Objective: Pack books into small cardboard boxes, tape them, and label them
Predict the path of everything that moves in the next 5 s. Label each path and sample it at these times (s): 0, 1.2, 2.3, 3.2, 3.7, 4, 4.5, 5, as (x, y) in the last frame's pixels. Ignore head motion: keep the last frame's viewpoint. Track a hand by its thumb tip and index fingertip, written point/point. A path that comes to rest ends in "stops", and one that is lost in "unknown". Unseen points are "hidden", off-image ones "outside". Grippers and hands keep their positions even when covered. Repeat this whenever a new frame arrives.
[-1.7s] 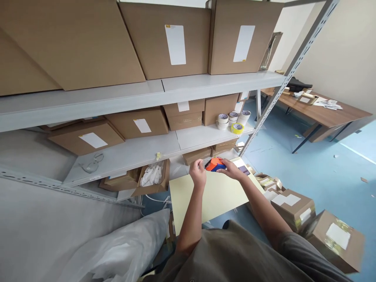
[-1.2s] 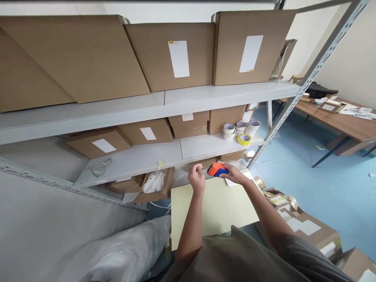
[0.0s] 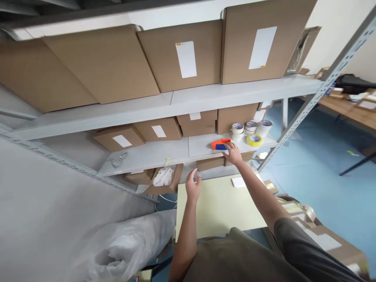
smartphone: hidden (261, 186) (256, 181) (257, 181) (257, 182) (256, 183) (258, 179) (262, 187)
left hand: (199, 174)/(197, 169) (238, 191)/(237, 186) (246, 192)/(247, 188) (246, 191)/(246, 187) (246, 184)/(245, 180) (247, 183)/(245, 179) (245, 183)/(243, 178) (215, 193)/(213, 184)
right hand: (223, 153)/(223, 144) (251, 182)/(249, 181) (256, 185)/(257, 181) (257, 187)/(262, 179) (257, 185)/(261, 177) (254, 185)/(257, 177) (255, 182)/(258, 174) (232, 185)/(231, 174)

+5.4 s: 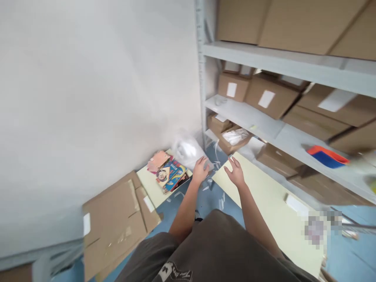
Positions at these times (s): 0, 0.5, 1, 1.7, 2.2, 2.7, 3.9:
small blue book with cartoon cover: (167, 174) (167, 174) (167, 174) (168, 174) (169, 177) (160, 172) (271, 178)
left hand: (208, 165)/(209, 159) (161, 172)/(163, 167) (162, 177)/(159, 172) (164, 178)/(160, 176) unknown
right hand: (226, 167)/(228, 158) (179, 165)/(178, 156) (175, 166)/(173, 157) (175, 174)/(174, 164) (174, 179)/(173, 172) (168, 169)/(173, 167) (282, 189)/(282, 184)

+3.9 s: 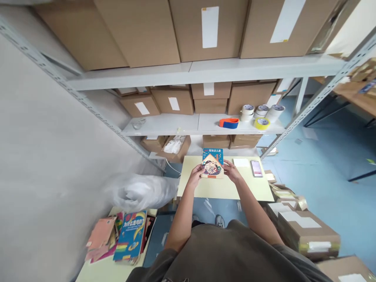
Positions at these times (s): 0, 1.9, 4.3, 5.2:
small blue book with cartoon cover: (212, 163) (215, 146) hidden (188, 167)
left hand: (206, 170)/(205, 165) (220, 156)/(215, 145) unknown
right hand: (222, 166)/(221, 161) (218, 154)/(220, 149) (210, 157)/(213, 153) (231, 125)/(230, 121)

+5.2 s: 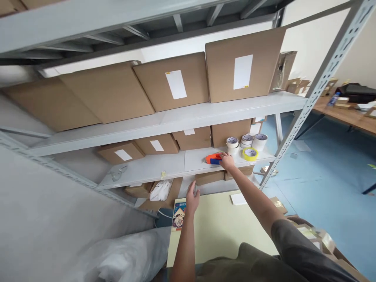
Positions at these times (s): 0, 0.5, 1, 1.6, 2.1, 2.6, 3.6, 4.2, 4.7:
orange and blue tape dispenser: (215, 159) (217, 169) (240, 216) (258, 226) (261, 231) stops
white foam wrapping sheet: hidden hidden hidden hidden hidden hidden (123, 268) (109, 260) (100, 281)
left hand: (199, 189)/(196, 181) (185, 200)/(185, 192) (196, 219)/(196, 211) (211, 228)/(210, 220) (177, 247)/(175, 236) unknown
right hand: (221, 161)/(218, 156) (220, 175)/(220, 173) (244, 225)/(242, 223) (260, 229)/(259, 224) (205, 220)/(203, 210) outside/(128, 276) (135, 258)/(135, 259) (125, 262)/(118, 263) (121, 264)/(118, 266)

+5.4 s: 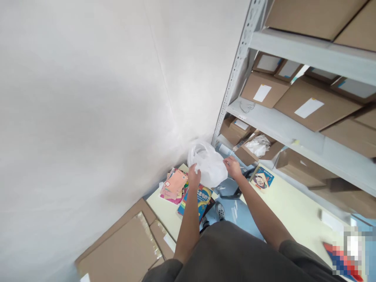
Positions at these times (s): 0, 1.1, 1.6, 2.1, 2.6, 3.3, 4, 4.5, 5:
orange and blue tape dispenser: (343, 262) (343, 262) (343, 262) (343, 262) (343, 262) (349, 263) (352, 266) stops
small blue book with cartoon cover: (262, 179) (262, 179) (262, 179) (262, 179) (262, 179) (262, 179) (263, 175) (254, 171) (274, 173)
white foam wrapping sheet: (210, 167) (327, 214) (290, 213) (275, 203) (276, 204) (283, 211) (286, 215) stops
right hand: (225, 162)/(223, 163) outside unknown

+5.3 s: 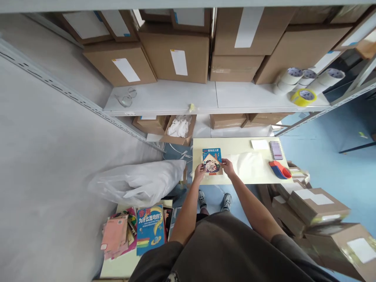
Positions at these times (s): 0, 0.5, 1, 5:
small blue book with cartoon cover: (212, 161) (210, 165) (208, 163) (202, 154)
white foam wrapping sheet: (236, 165) (236, 165) (234, 167) (204, 158)
left hand: (206, 168)/(205, 163) (205, 173)/(201, 170) (204, 169)/(203, 168) (198, 166)/(194, 161)
right hand: (219, 162)/(219, 159) (218, 171)/(218, 165) (212, 171)/(211, 169) (210, 159)/(207, 152)

